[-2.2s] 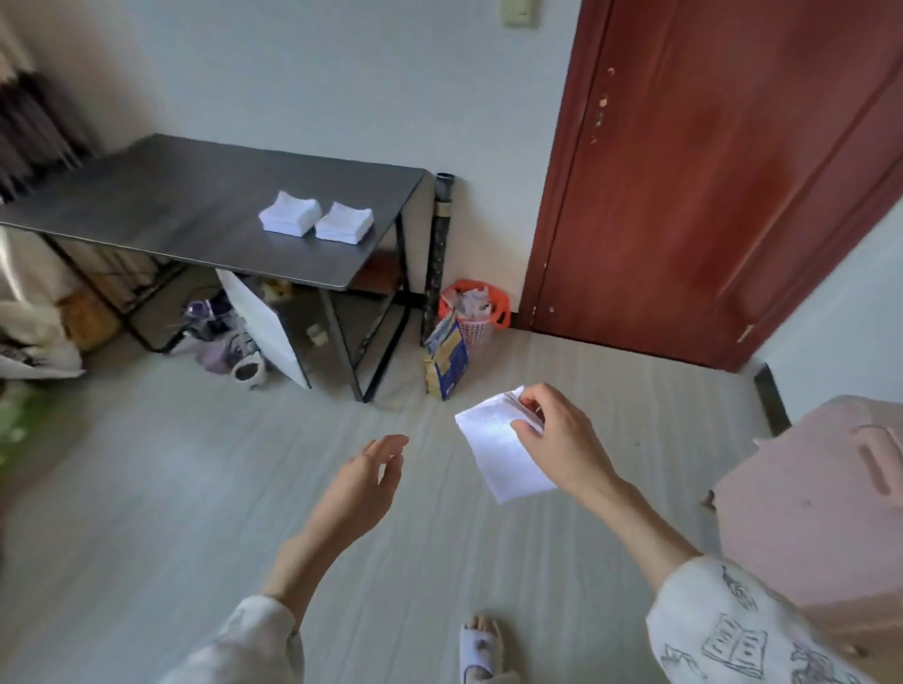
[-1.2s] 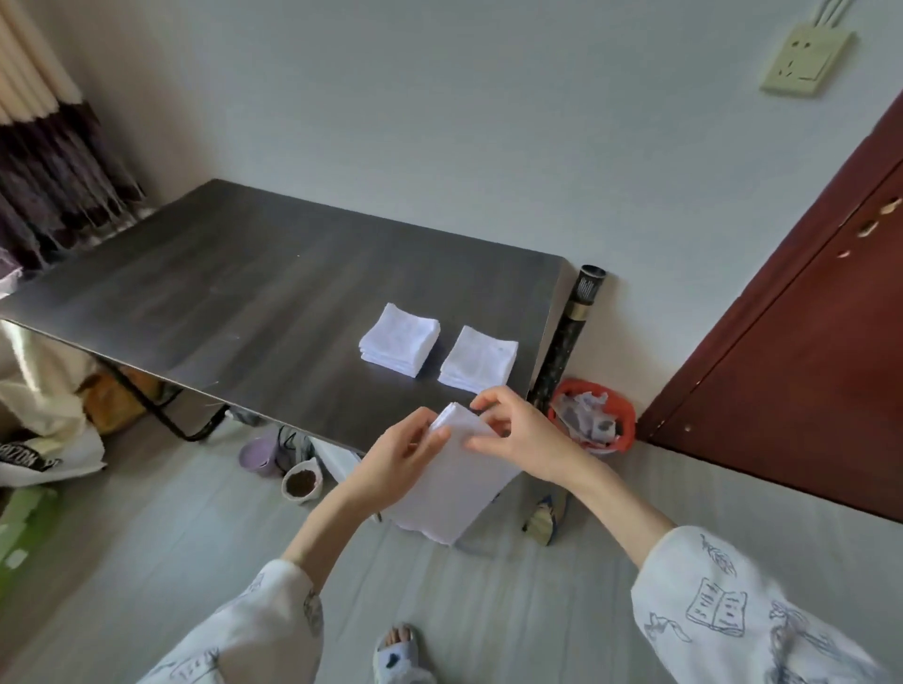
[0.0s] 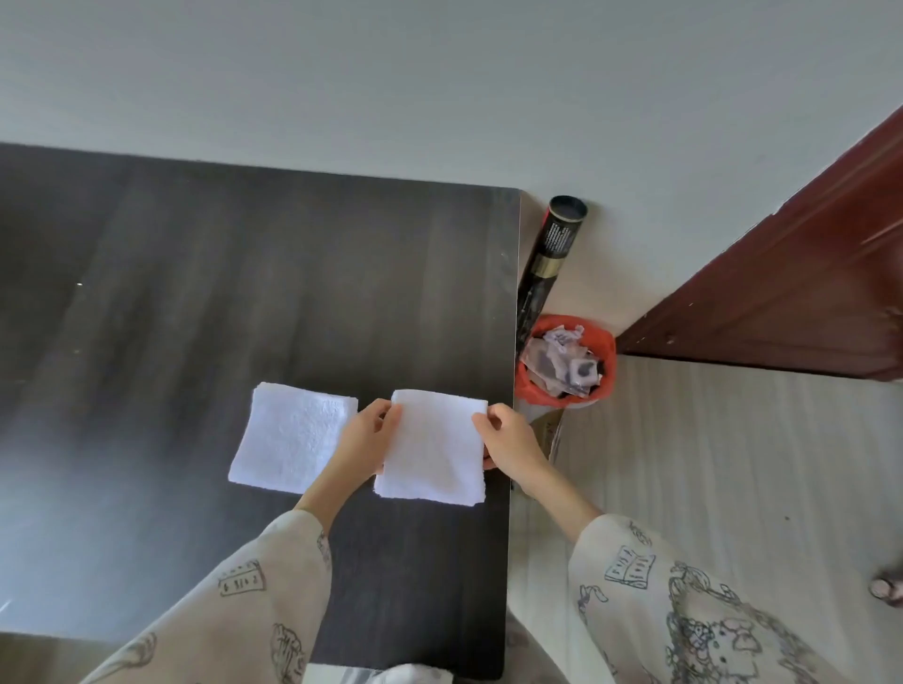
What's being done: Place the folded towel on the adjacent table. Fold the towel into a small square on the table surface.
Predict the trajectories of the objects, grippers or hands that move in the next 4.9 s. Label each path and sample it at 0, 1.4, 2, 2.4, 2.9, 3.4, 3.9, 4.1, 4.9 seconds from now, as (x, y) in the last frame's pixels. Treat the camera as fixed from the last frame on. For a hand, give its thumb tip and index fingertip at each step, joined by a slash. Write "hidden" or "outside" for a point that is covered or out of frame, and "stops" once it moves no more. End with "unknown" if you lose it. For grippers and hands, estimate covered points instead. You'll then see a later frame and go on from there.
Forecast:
left hand: (397, 403)/(401, 420) (432, 450)/(438, 425) outside outside unknown
right hand: (477, 414)/(475, 424) (535, 474)/(534, 474) outside unknown

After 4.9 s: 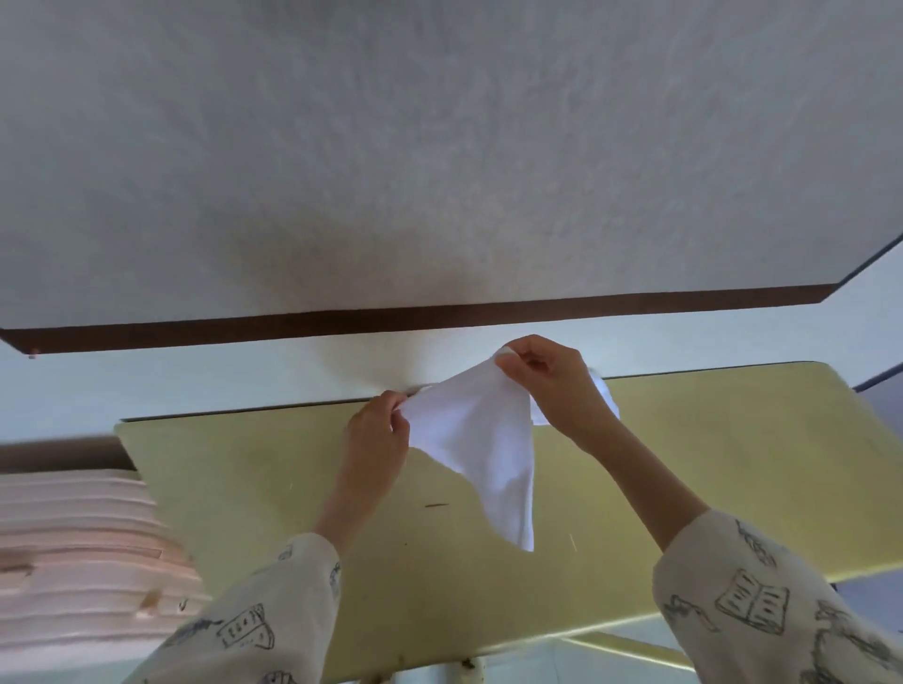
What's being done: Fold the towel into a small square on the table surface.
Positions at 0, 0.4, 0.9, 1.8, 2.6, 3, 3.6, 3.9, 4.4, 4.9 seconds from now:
small white towel: (484, 430) (406, 448) (415, 553) (425, 567) (424, 563) (425, 563) (425, 563) (425, 562) (425, 563) (432, 558)
left hand: (390, 408)/(404, 399) (306, 409)/(311, 403) (332, 594)/(332, 591) (348, 529)/(344, 536) (341, 523)/(327, 535) (409, 566)/(404, 533) (339, 563)/(316, 552) (355, 559)/(323, 567) (345, 546)/(334, 558) (369, 526)/(366, 538)
right hand: (499, 356)/(497, 364) (509, 368)/(501, 370) (520, 560)/(524, 570) (499, 514)/(495, 524) (500, 507)/(507, 519) (436, 558)/(443, 526) (440, 564)/(452, 521) (420, 557)/(428, 518) (406, 561)/(417, 523) (420, 550)/(421, 516)

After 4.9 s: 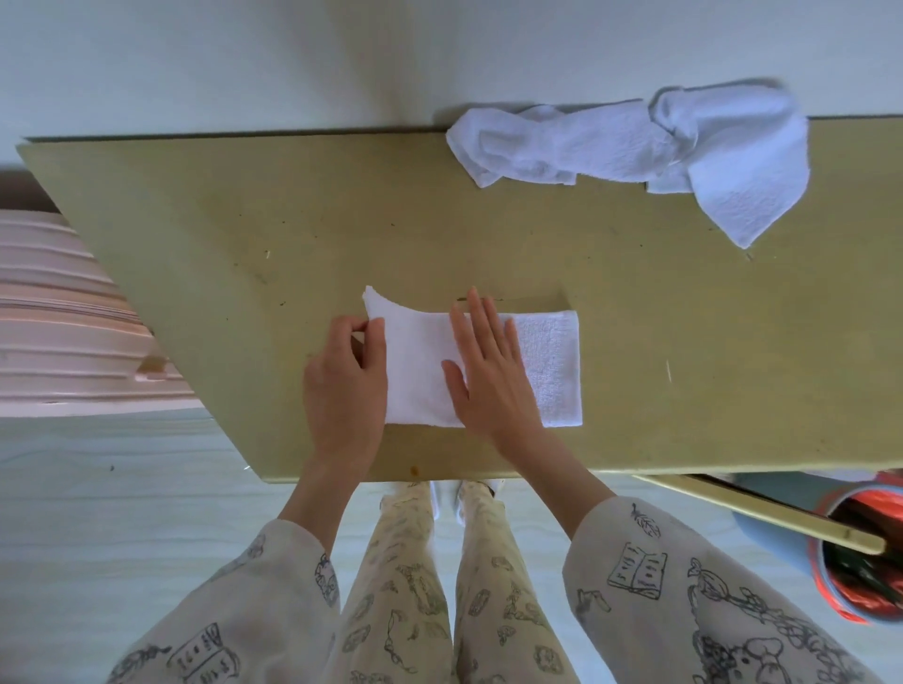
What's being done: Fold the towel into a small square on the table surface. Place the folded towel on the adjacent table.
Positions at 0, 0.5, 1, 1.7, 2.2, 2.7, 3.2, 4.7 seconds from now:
small white towel: (466, 367) (515, 365) (519, 366) (519, 366) (525, 364) (525, 364) (525, 364) outside
left hand: (372, 317)/(370, 332) (561, 331)/(543, 339) (557, 354)/(563, 349) (539, 404)/(521, 353) (529, 382)/(516, 344) (497, 364)/(479, 311) (497, 364)/(481, 316) outside
right hand: (450, 354)/(456, 310) (584, 373)/(568, 374) (579, 364)/(561, 378) (576, 361)/(571, 364) (568, 361)/(566, 324) (529, 358)/(549, 313) (559, 331)/(582, 294) outside

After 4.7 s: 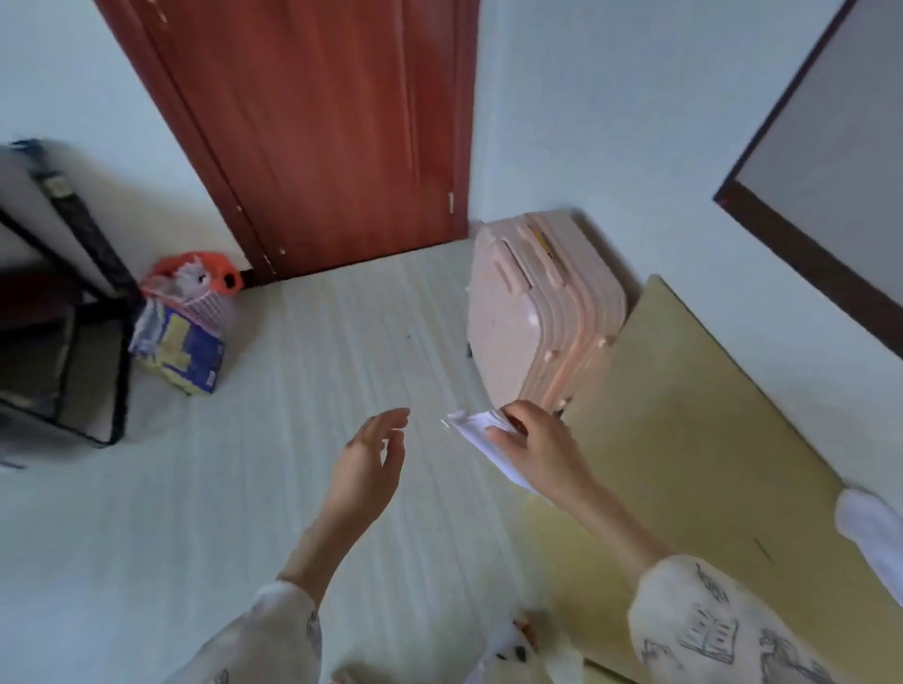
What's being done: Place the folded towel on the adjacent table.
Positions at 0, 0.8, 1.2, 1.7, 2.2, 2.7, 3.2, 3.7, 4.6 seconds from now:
small white towel: (490, 443) outside outside outside outside outside outside outside outside
left hand: (396, 427)/(409, 410) outside outside outside outside outside outside outside outside
right hand: (492, 425)/(503, 432) outside outside outside outside outside outside outside outside

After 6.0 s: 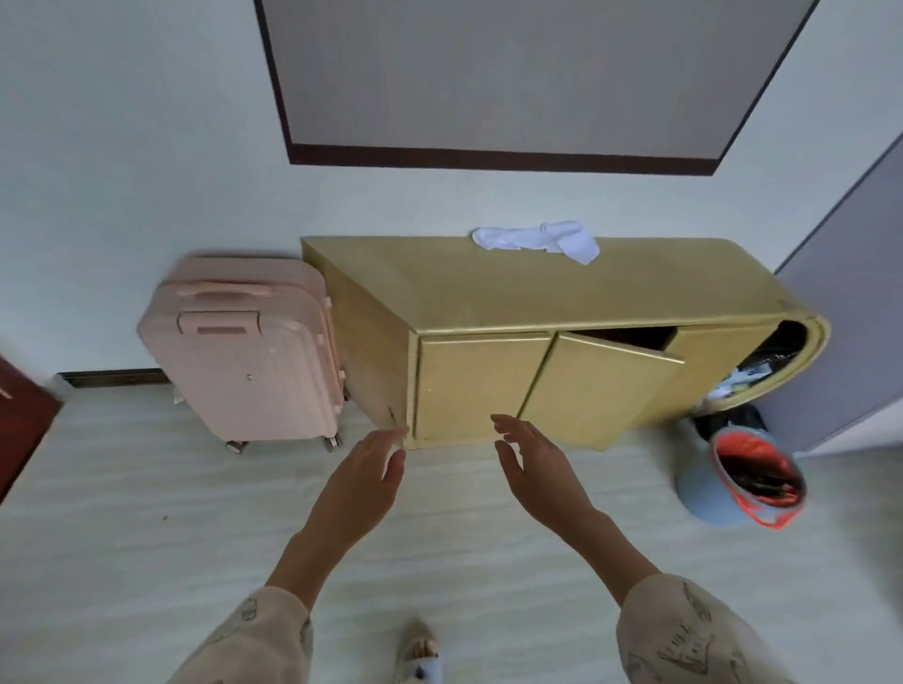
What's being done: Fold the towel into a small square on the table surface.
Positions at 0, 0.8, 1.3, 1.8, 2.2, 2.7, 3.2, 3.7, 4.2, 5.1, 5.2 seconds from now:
small white towel: (512, 238) (512, 238) (512, 238) (506, 251) (508, 249) (492, 223) (499, 175) (500, 275) (497, 284) stops
left hand: (401, 448)/(407, 422) (487, 255)/(483, 258) (495, 256)/(499, 243) (488, 271)/(497, 263) (492, 256)/(495, 259) (473, 213)/(475, 214) (462, 168)/(458, 172) (464, 279)/(465, 283) (460, 264)/(455, 269) stops
right hand: (500, 443)/(491, 416) (539, 251)/(535, 247) (527, 278)/(530, 260) (528, 278)/(531, 260) (513, 255)/(510, 244) (515, 197)/(516, 205) (540, 162)/(532, 163) (540, 272)/(536, 281) (532, 268)/(529, 274) stops

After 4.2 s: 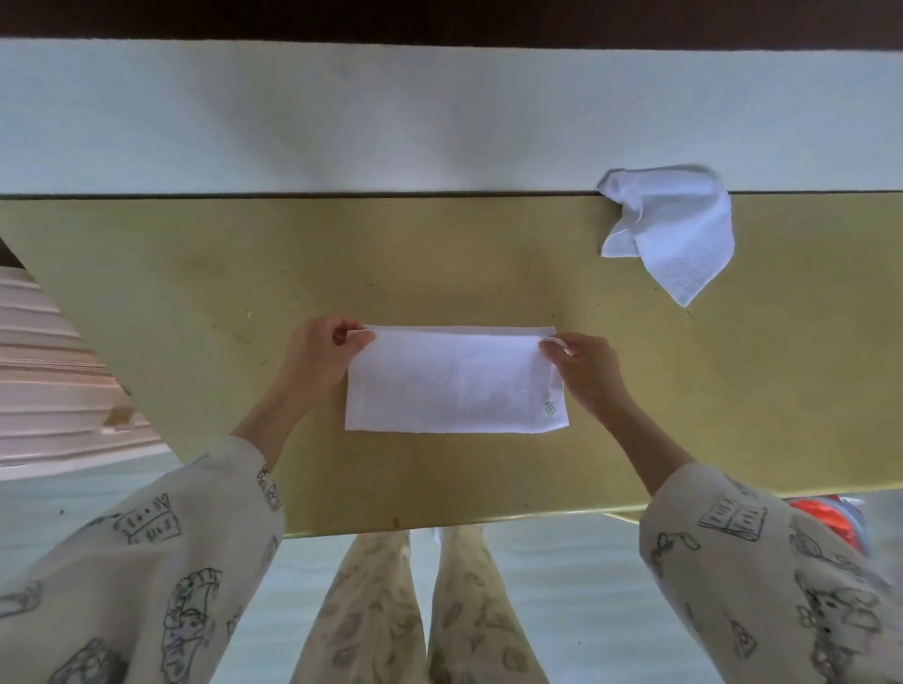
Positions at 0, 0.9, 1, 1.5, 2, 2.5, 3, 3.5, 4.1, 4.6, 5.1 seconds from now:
small white towel: (456, 379) (455, 377) (455, 376) (451, 375) (451, 375) (452, 375) (454, 375) (485, 376) (488, 369) (516, 373) (510, 370)
left hand: (368, 329)/(362, 330) (367, 322)/(361, 332) (370, 321)/(359, 328) (414, 374)/(415, 348) (391, 377)/(378, 334) (363, 350)/(334, 356) (358, 343)/(349, 359) (454, 323)/(444, 335) (427, 311)/(422, 322) (485, 322)/(479, 334) (549, 343)/(539, 340)
right hand: (546, 343)/(538, 349) (540, 328)/(546, 343) (538, 329)/(551, 346) (487, 360)/(493, 333) (470, 381)/(489, 334) (470, 382)/(489, 333) (469, 382)/(488, 333) (492, 368)/(496, 324) (465, 343)/(457, 318) (571, 339)/(543, 324) (581, 371)/(559, 370)

